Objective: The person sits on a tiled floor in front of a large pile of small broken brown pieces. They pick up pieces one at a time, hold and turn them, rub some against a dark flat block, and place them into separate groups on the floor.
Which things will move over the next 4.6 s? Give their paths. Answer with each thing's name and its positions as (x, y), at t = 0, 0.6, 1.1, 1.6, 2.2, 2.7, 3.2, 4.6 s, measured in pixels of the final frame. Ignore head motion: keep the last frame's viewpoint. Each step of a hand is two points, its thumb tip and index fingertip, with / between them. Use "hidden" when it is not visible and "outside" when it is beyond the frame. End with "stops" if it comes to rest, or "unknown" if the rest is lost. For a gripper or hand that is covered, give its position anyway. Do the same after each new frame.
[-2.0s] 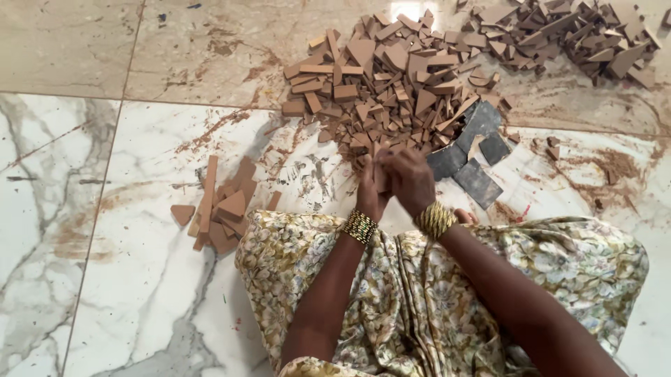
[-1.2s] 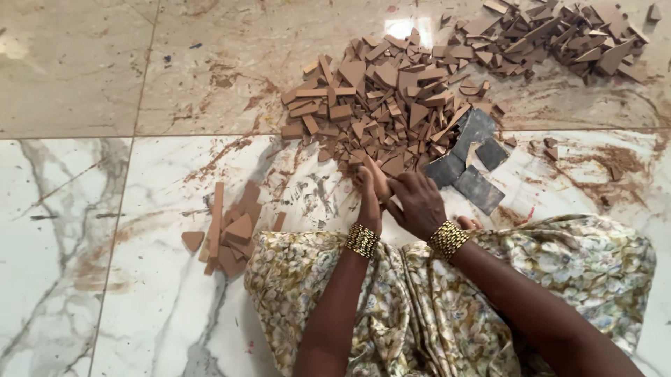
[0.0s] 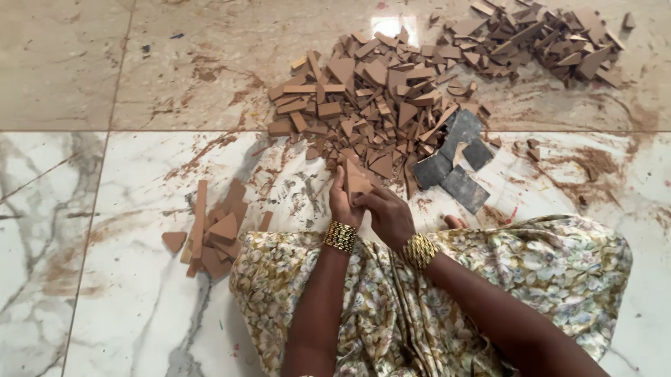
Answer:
dark sandpaper piece: (362, 197) hidden hidden hidden hidden (367, 199) (363, 175) (376, 157)
triangular brown piece: (356, 180) (367, 192) (375, 177) (374, 183) (373, 189) (350, 172) (359, 191) (381, 192)
left hand: (335, 160)/(356, 149) (349, 169)/(368, 162) (361, 165)/(378, 170) (353, 172)/(369, 173) (356, 171)/(367, 170) (332, 160)/(345, 159) (342, 161)/(368, 161) (359, 168)/(381, 164)
right hand: (363, 198)/(353, 194) (360, 173)/(354, 169) (377, 187)/(372, 177) (372, 186)/(366, 183) (376, 158)/(367, 153) (378, 197)/(364, 199) (370, 169)/(372, 160) (383, 150)/(387, 140)

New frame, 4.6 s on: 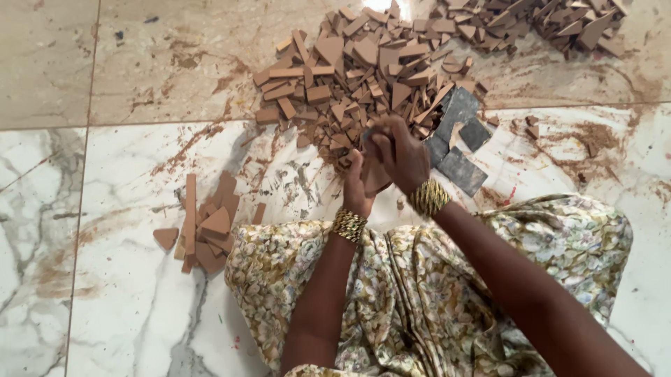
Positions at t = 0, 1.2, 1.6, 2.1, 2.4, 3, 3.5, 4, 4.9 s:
dark sandpaper piece: (370, 137) (434, 133) (436, 126) (423, 147) (404, 144) (373, 142) (371, 161) (375, 149) (370, 150)
triangular brown piece: (375, 174) (305, 144) (247, 189) (178, 242) stops
small brown block: (267, 114) (267, 114) (267, 114) (282, 129) (291, 137) (382, 165) (388, 142) (387, 146) (390, 157)
left hand: (353, 150)/(376, 144) (313, 141)/(305, 134) (223, 171)/(202, 164) (254, 138)/(242, 109) (273, 141)/(277, 142) (347, 142)/(365, 153) (347, 134)/(366, 143) (342, 133)/(360, 136) (335, 129)/(373, 148)
right hand: (377, 130)/(381, 119) (424, 124)/(430, 117) (431, 117)/(433, 113) (419, 147)/(420, 140) (408, 136)/(407, 127) (370, 145)/(375, 132) (376, 149)/(379, 141) (379, 142)/(379, 138) (371, 148)/(371, 143)

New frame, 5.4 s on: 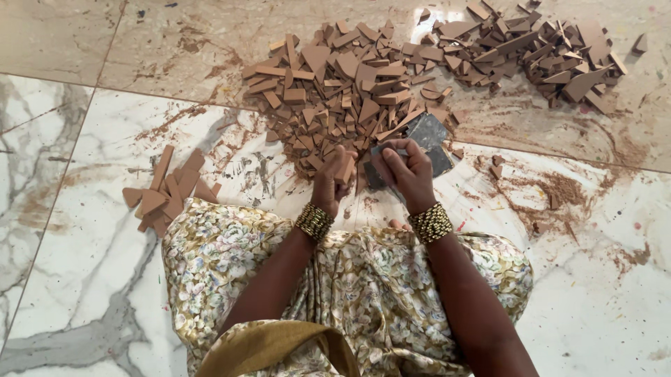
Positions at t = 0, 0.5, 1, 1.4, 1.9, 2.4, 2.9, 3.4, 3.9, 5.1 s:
dark sandpaper piece: (384, 160) (360, 166) (354, 191) (363, 151) (369, 152) (356, 157) (361, 155) (371, 159) (377, 164) (388, 182)
small brown block: (345, 167) (346, 170) (330, 159) (352, 168) (358, 170) (352, 166) (346, 163) (262, 138) hidden hidden
bunch of brown strips and pieces: (174, 188) (174, 188) (174, 188) (174, 188) (174, 188) (174, 188) (174, 188) (174, 188) (176, 186) (223, 114)
left hand: (338, 140)/(356, 151) (327, 143)/(352, 164) (290, 129)/(343, 145) (335, 144)/(359, 148) (340, 144)/(363, 150) (338, 146)/(372, 144) (327, 144)/(355, 147) (258, 114)/(271, 140) (174, 202)/(144, 179) (308, 119)/(304, 88)
right hand: (388, 151)/(387, 147) (361, 160)/(360, 158) (358, 178)/(356, 176) (366, 159)/(371, 144) (369, 163)/(370, 151) (361, 161)/(366, 147) (367, 161)/(369, 149) (378, 159)/(376, 148) (382, 162)/(381, 150) (392, 182)/(391, 171)

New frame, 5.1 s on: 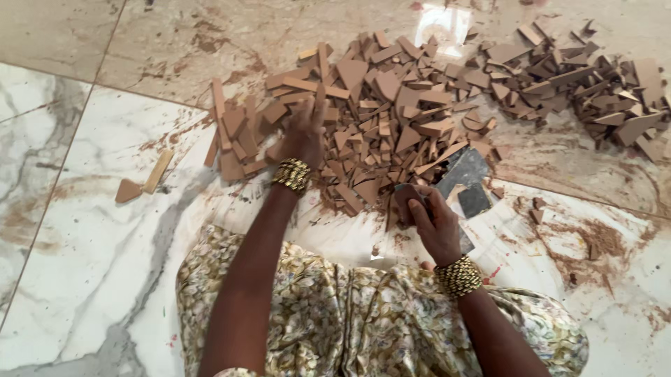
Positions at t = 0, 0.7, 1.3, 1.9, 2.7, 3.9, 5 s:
dark sandpaper piece: (408, 200) (414, 166) (407, 162) (396, 163) hidden (358, 161) (386, 137)
thick brown block: hidden hidden hidden hidden (379, 132) (361, 155) (365, 165)
left hand: (324, 123)/(323, 90) (322, 106)/(308, 95) (337, 126)/(324, 102) (373, 147)/(390, 153) (363, 108)/(393, 125) (347, 141)/(365, 152) (334, 141)/(370, 152)
right hand: (413, 201)/(411, 188) (419, 167)/(421, 156) (413, 165)/(414, 153) (392, 161)/(396, 153) (520, 157)/(520, 157) (360, 150)/(365, 149) (384, 143)/(400, 134)

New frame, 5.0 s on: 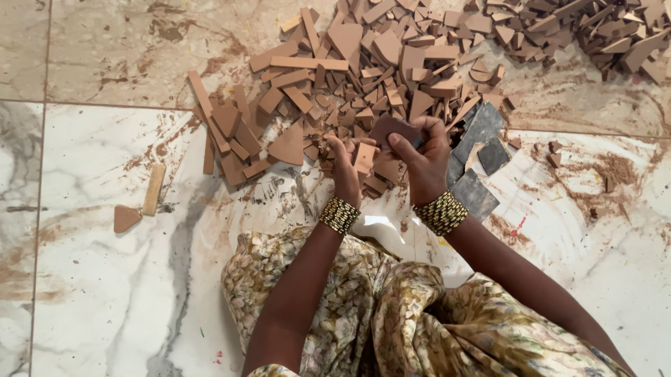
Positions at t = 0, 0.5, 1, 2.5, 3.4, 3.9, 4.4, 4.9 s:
dark sandpaper piece: (393, 132) (371, 150) (376, 156) (398, 151) (385, 161) (400, 165) (418, 161) (427, 148)
thick brown block: (365, 157) (363, 171) hidden (379, 175) (292, 124) (246, 136) (194, 150) (194, 150)
flat brown strip: (298, 98) (298, 98) (298, 98) (298, 98) (298, 98) (298, 98) (298, 98) (312, 111)
bunch of brown strips and pieces: (234, 133) (234, 133) (234, 133) (234, 133) (234, 133) (226, 132) (202, 142) (202, 142)
left hand: (330, 139)/(367, 141) (331, 144)/(358, 140) (343, 145)/(372, 143) (350, 149)/(374, 150) (298, 120)/(299, 124) (307, 146)/(275, 120) (296, 117)/(288, 88) (284, 106)/(287, 98)
right hand: (392, 140)/(407, 126) (374, 156)/(377, 150) (375, 163)/(374, 150) (395, 150)/(403, 144) (384, 168)/(384, 166) (391, 164)/(396, 163) (410, 156)/(412, 155) (423, 139)/(420, 142)

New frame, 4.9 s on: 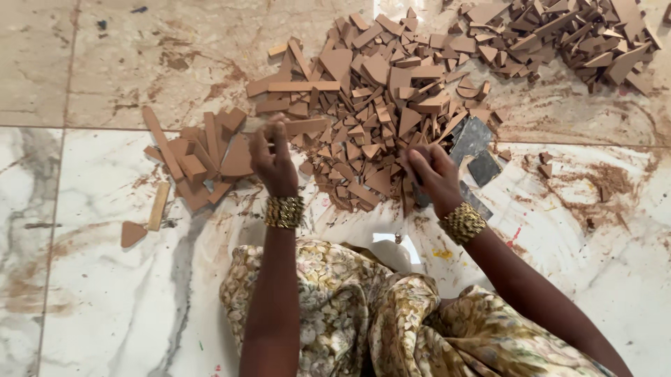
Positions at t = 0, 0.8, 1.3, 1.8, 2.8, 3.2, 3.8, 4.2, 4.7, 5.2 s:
dark sandpaper piece: (416, 160) (386, 142) (390, 138) (430, 113) (374, 157) (403, 133) (392, 134) (392, 131) (392, 127) (392, 123)
flat brown strip: (302, 127) (371, 156) (381, 173) (374, 158) (381, 158) (383, 160) (385, 169) (356, 162) (342, 145) (372, 149)
left hand: (279, 124)/(282, 117) (369, 175)/(374, 172) (374, 185)/(380, 167) (351, 164)/(376, 177) (376, 177)/(381, 174) (376, 177)/(382, 169) (372, 147)/(378, 145) (350, 141)/(375, 149) (339, 145)/(345, 142) (372, 169)/(379, 158)
right hand: (412, 152)/(410, 154) (374, 148)/(378, 144) (376, 141)/(380, 136) (426, 104)/(429, 102) (370, 152)/(372, 144) (404, 125)/(405, 116) (388, 130)/(388, 125) (369, 168)/(364, 158) (375, 180)/(356, 175) (387, 134)/(387, 125)

